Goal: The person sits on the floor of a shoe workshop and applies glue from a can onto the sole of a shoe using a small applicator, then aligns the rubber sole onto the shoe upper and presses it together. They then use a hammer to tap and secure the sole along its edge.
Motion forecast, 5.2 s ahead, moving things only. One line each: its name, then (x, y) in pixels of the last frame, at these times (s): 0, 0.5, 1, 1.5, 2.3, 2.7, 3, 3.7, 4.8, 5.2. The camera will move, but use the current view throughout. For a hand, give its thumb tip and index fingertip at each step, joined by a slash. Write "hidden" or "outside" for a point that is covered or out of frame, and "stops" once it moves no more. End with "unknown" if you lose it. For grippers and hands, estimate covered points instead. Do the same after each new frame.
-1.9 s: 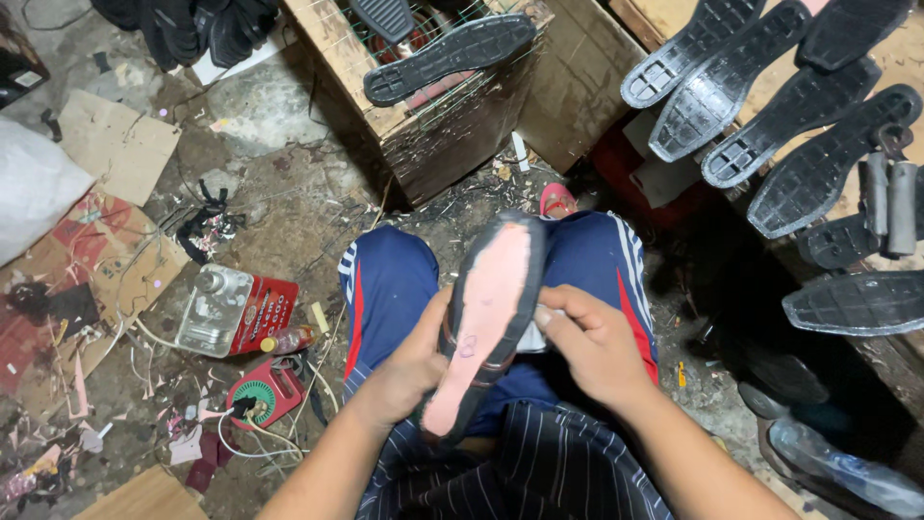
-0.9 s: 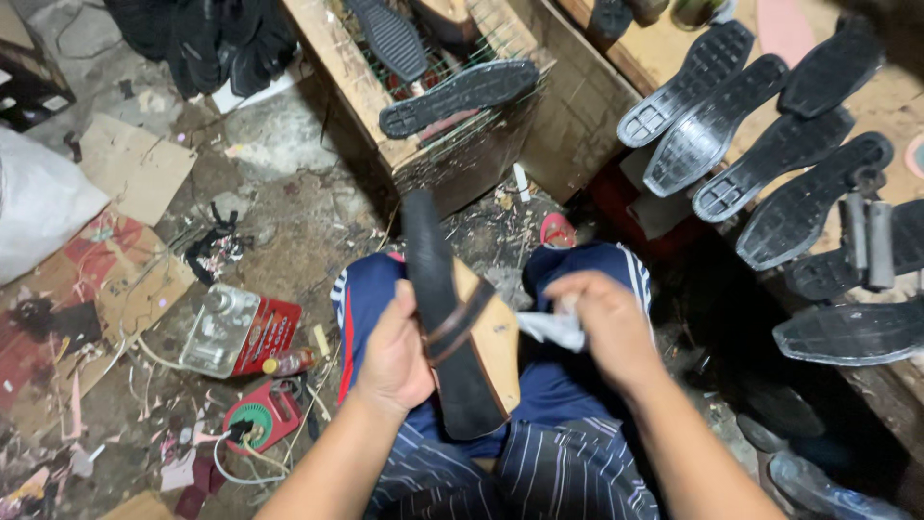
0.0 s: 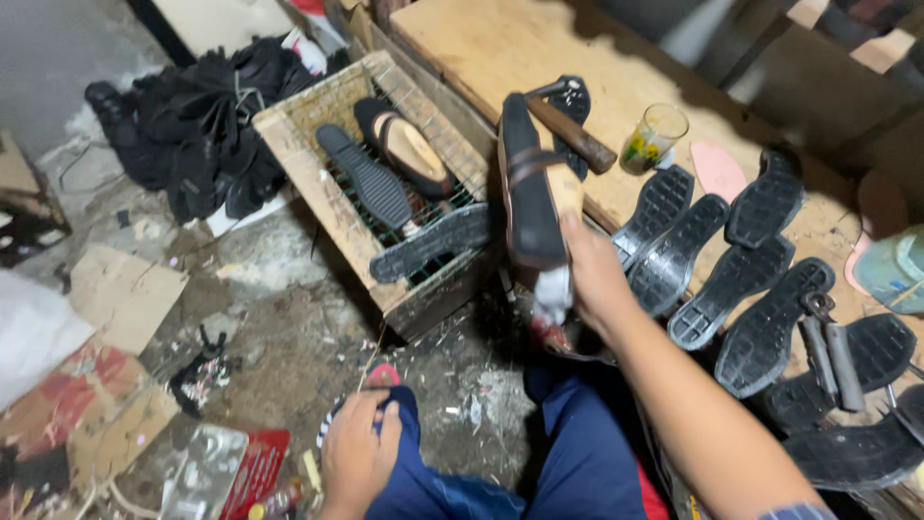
black strap shoe on wooden last: (534, 181) (520, 50) (510, 41) (511, 51) stops
small white cloth: (552, 293) (499, 127) (475, 122) (489, 132) (584, 290) (411, 508) outside (243, 516) (249, 499) (251, 492)
left hand: (394, 411)/(385, 399) (403, 402)/(398, 398) (398, 391)/(389, 377) (392, 393)/(386, 382) (404, 398)/(394, 378) (414, 493)/(422, 464) outside (246, 505)/(247, 500) (269, 493)/(264, 479) (332, 412)/(329, 399)
right hand: (569, 220)/(540, 235) (525, 59)/(511, 83) (489, 77)/(483, 90) (502, 92)/(511, 110) (591, 300)/(601, 293) (448, 480)/(431, 450) (513, 399)/(508, 360) (589, 376)/(600, 362) (558, 382)/(568, 373) (503, 276)/(511, 263)

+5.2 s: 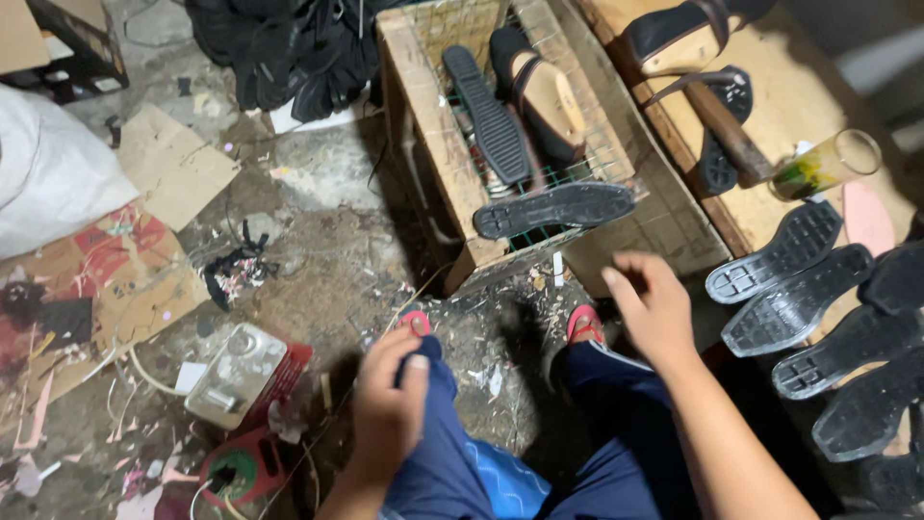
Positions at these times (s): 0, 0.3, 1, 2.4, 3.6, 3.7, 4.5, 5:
black ribbed rubber sole: (487, 116) (487, 116) (484, 104) (408, 195) (485, 153) stops
left hand: (405, 367)/(402, 352) (443, 350)/(431, 348) (449, 345)/(434, 334) (408, 222)/(394, 208) (472, 190)/(456, 150) (472, 188)/(456, 150) (480, 180)/(469, 142) (484, 188)/(474, 150)
right hand: (611, 277)/(620, 265) (581, 164)/(588, 160) (498, 187)/(511, 149) (531, 337)/(537, 323) (560, 230)/(576, 196) (549, 232)/(564, 197) (543, 233)/(557, 203) (542, 233)/(557, 201)

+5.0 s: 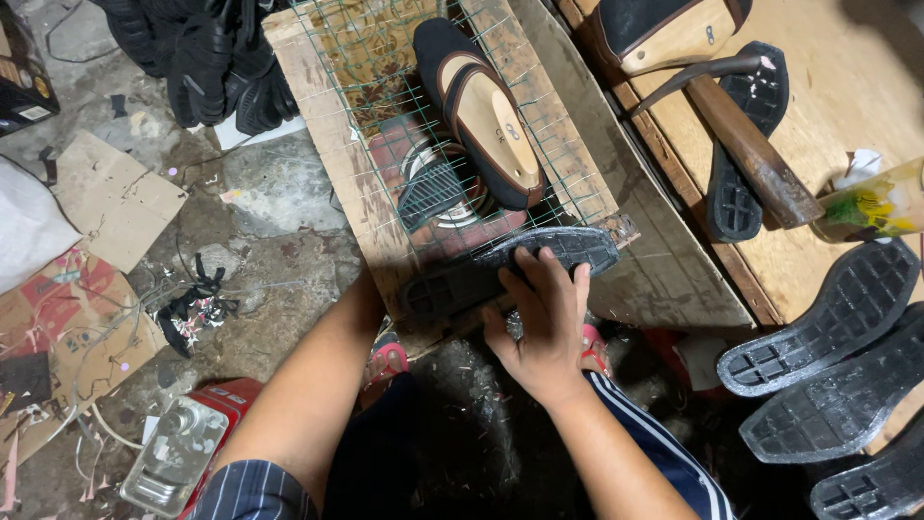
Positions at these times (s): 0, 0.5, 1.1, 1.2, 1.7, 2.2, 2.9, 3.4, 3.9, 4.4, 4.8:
black ribbed rubber sole: (430, 194) (427, 187) (418, 174) (418, 172) (419, 176) (420, 178) (423, 183) (425, 181) (254, 247) (145, 418) (422, 475)
black strap shoe on wooden last: (478, 114) (478, 114) (478, 114) (478, 114) (478, 114) (478, 114) (478, 114) (478, 114) (476, 104) (489, 473) outside
left hand: (438, 229)/(423, 184) (430, 201)/(425, 182) (382, 183)/(396, 190) (380, 186)/(394, 193) (395, 179)/(407, 205) (386, 188)/(399, 203) (377, 199)/(408, 196) (386, 204)/(412, 199) (253, 257)/(280, 260) (135, 471)/(185, 454) outside/(403, 481)

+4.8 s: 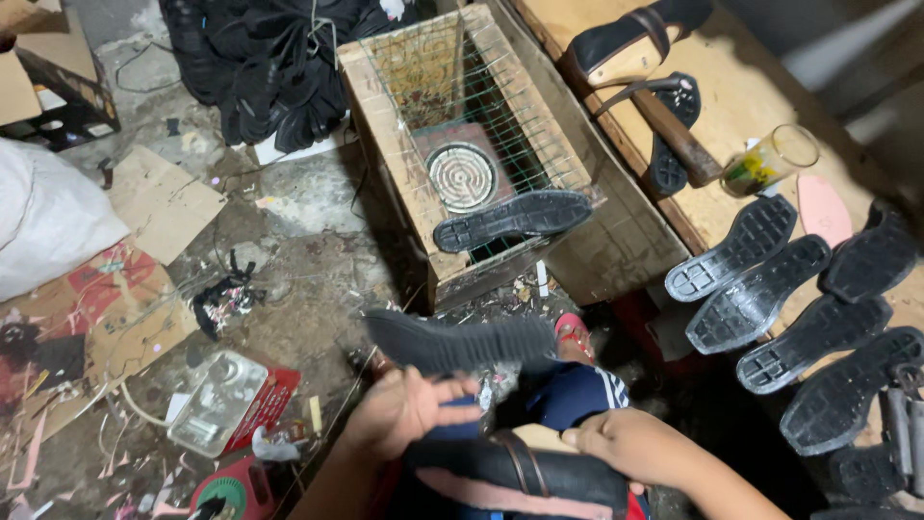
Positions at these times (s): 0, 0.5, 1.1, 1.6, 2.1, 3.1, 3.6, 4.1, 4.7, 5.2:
black strap shoe on wooden last: (632, 42) (636, 28) outside (554, 77) (560, 68) (481, 66) (492, 67) (496, 95) stops
black ribbed rubber sole: (459, 342) (480, 346) (495, 356) (490, 360) (492, 360) (488, 358) (493, 351) (483, 347) stops
black strap shoe on wooden last: (517, 474) (515, 446) stops
black ribbed rubber sole: (513, 220) (513, 220) (513, 220) (513, 220) (513, 220) (513, 220) (513, 220) (513, 220) (484, 217) (432, 99)
left hand: (404, 368)/(443, 353) (413, 345)/(467, 350) (452, 366)/(479, 361) (442, 366)/(474, 362) (444, 364)/(481, 359) (471, 381)/(490, 371) (464, 363)/(483, 353) (443, 362)/(465, 361) (447, 361)/(476, 356) (448, 356)/(476, 353)
right hand: (572, 437)/(581, 454) (584, 105)/(588, 58) (666, 10)/outside (629, 79)/(604, 85) (595, 27)/outside (466, 47)/(476, 21) (479, 118)/(515, 63) (559, 160)/(561, 152) (455, 204)/(432, 163) (455, 132)/(489, 105)

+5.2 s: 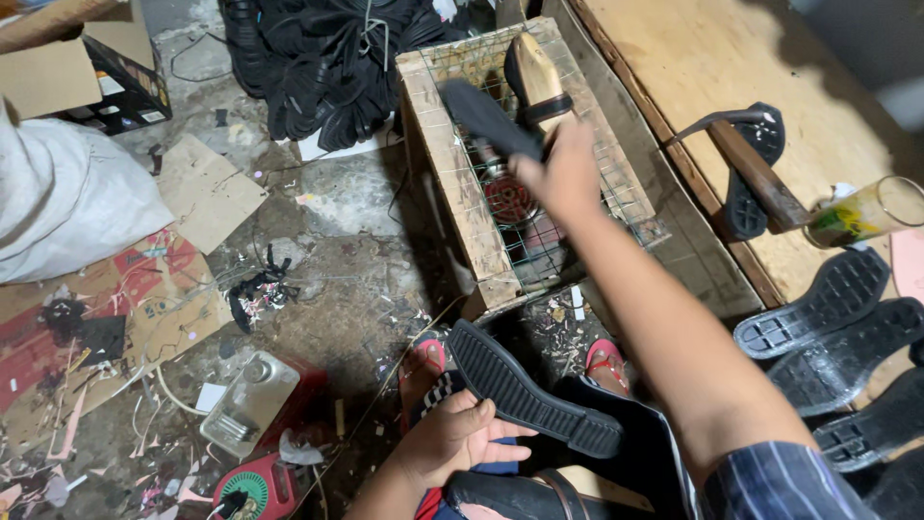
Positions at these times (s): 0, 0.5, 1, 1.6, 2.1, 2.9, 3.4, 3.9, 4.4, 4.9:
black ribbed rubber sole: (530, 394) (524, 388) (489, 382) (747, 515) outside outside outside outside outside (426, 476)
black strap shoe on wooden last: (549, 497) (549, 497) (549, 497) outside (446, 500) (447, 503) (447, 499) (440, 505) outside (420, 466)
black ribbed rubber sole: (491, 120) (495, 135) (510, 187) stops
left hand: (491, 401)/(519, 396) (488, 399)/(520, 396) (481, 404)/(507, 395) outside outside/(451, 519) outside outside outside outside (356, 405)/(357, 378)
right hand: (515, 159)/(556, 134) (498, 192)/(534, 180) (534, 408)/(525, 381) outside/(761, 483) outside outside outside outside outside outside/(496, 475)

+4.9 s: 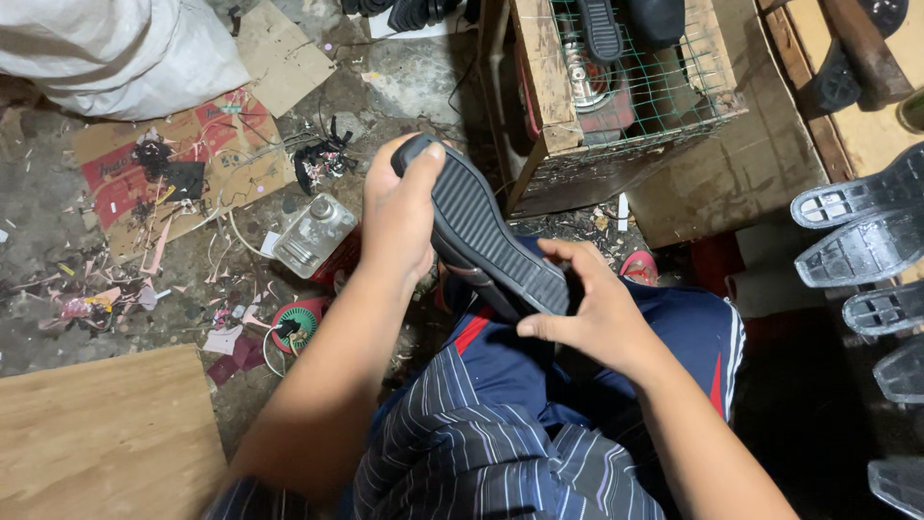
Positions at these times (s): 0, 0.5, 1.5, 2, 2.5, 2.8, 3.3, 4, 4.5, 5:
black ribbed rubber sole: (484, 231) (468, 227) (564, 346) (577, 350) (555, 359) (606, 384) (591, 387) (588, 383) (582, 388) (603, 355)
black strap shoe on wooden last: (469, 260) (458, 258) (571, 314) (583, 315) (565, 327) (600, 339) (577, 349) (577, 347) (597, 333) (600, 324)
left hand: (434, 150)/(435, 139) (424, 160)/(419, 149) (514, 338)/(519, 281) (534, 345)/(529, 292) (660, 307)/(625, 351) (642, 252)/(672, 315) (625, 274)/(646, 288) (617, 282)/(643, 287) (628, 367)/(637, 288) (606, 369)/(617, 303)
right hand: (528, 329)/(542, 250) (515, 318)/(523, 262) (646, 384)/(654, 361) (637, 381)/(650, 355) (638, 389)/(653, 360) (672, 391)/(697, 339) (635, 376)/(654, 345) (626, 367)/(649, 340) (621, 378)/(662, 347) (616, 373)/(638, 330)

